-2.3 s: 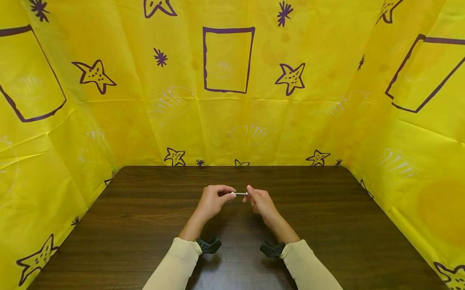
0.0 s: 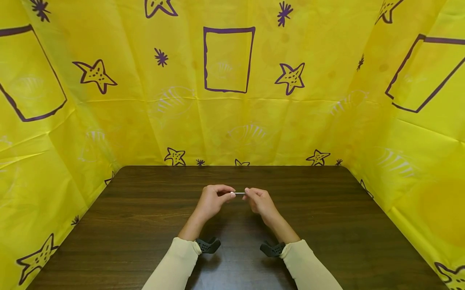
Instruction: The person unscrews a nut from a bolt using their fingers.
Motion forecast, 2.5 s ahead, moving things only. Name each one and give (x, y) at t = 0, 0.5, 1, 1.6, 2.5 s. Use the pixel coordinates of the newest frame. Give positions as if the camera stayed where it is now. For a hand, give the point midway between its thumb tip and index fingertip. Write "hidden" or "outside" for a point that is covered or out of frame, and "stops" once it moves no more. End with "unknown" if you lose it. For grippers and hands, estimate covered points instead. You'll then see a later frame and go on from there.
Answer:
silver metal bolt: (239, 193) (238, 193) (237, 192) (232, 203) (232, 207)
small metal nut: (246, 193) (245, 193) (245, 192) (243, 203) (242, 206)
left hand: (232, 195) (231, 194) (230, 195) (227, 205) (225, 210)
right hand: (243, 196) (241, 195) (241, 194) (239, 205) (238, 207)

